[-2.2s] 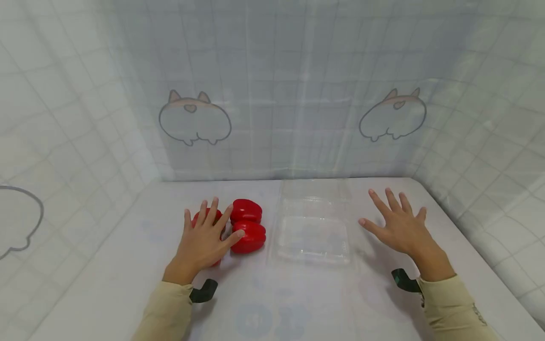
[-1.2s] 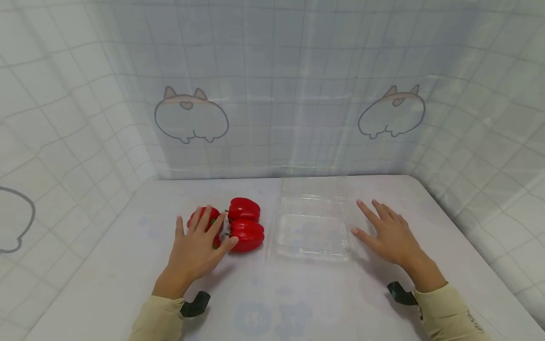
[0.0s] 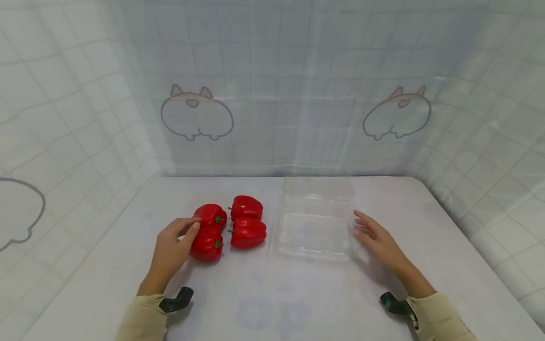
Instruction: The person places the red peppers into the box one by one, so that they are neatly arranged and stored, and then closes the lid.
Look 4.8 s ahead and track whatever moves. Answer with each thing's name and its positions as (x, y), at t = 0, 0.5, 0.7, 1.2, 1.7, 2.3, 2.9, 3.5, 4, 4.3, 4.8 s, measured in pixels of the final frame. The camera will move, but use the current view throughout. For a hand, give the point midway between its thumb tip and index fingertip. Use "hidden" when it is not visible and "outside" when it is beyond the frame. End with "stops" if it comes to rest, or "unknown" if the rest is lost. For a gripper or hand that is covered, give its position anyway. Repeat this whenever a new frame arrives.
left hand: (189, 223) (188, 230) (190, 233) (193, 238) (195, 238) (193, 237) (192, 236) (191, 236) (193, 234) (195, 233) (197, 232)

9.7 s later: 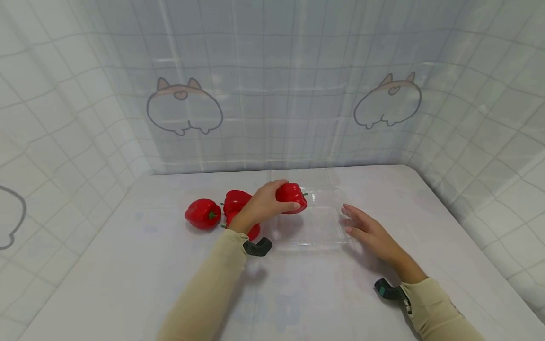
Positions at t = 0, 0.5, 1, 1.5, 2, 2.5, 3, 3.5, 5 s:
red bell pepper: (290, 198) (290, 198) (289, 200) (289, 203) (290, 205) (289, 206) (290, 207) stops
left hand: (285, 196) (286, 197) (288, 198) (287, 203) (287, 206) (288, 207) (289, 207) (289, 207) (269, 205)

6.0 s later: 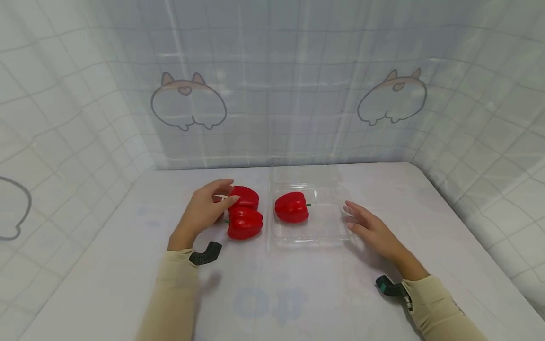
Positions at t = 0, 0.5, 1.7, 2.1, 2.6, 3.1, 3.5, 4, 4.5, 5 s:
red bell pepper: (245, 224) (245, 224) (249, 226) (247, 226) (249, 228) (244, 223) (243, 220) (242, 218) (244, 213) (247, 209)
left hand: (226, 191) (224, 203) (237, 224) (238, 224) (237, 225) (234, 220) (233, 218) (233, 215) (237, 211) (240, 207)

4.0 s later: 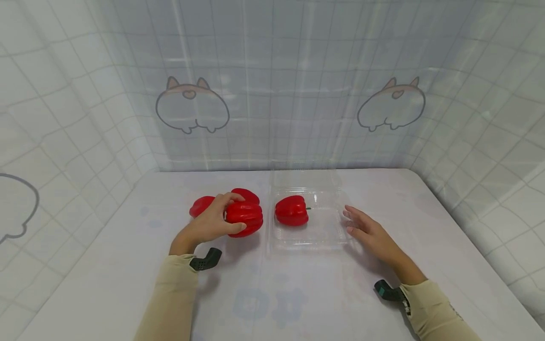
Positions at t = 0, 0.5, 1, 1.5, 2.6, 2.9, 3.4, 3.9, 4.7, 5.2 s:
red bell pepper: (244, 219) (245, 214) (248, 210) (255, 210) (281, 204) (290, 198) (300, 196) (312, 193) (317, 189) (317, 190)
left hand: (234, 217) (238, 213) (241, 208) (250, 209) (274, 204) (281, 199) (292, 198) (304, 193) (309, 186) (310, 187)

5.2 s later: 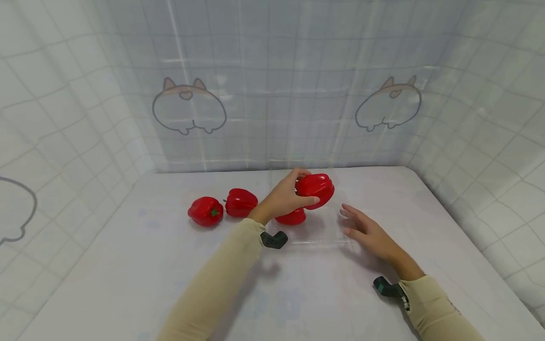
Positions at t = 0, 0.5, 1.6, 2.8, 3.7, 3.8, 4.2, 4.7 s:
red bell pepper: (315, 190) (319, 191) (324, 197) (325, 206) stops
left hand: (308, 187) (312, 188) (318, 194) (320, 203) (322, 206) (321, 206) (319, 204) (301, 202)

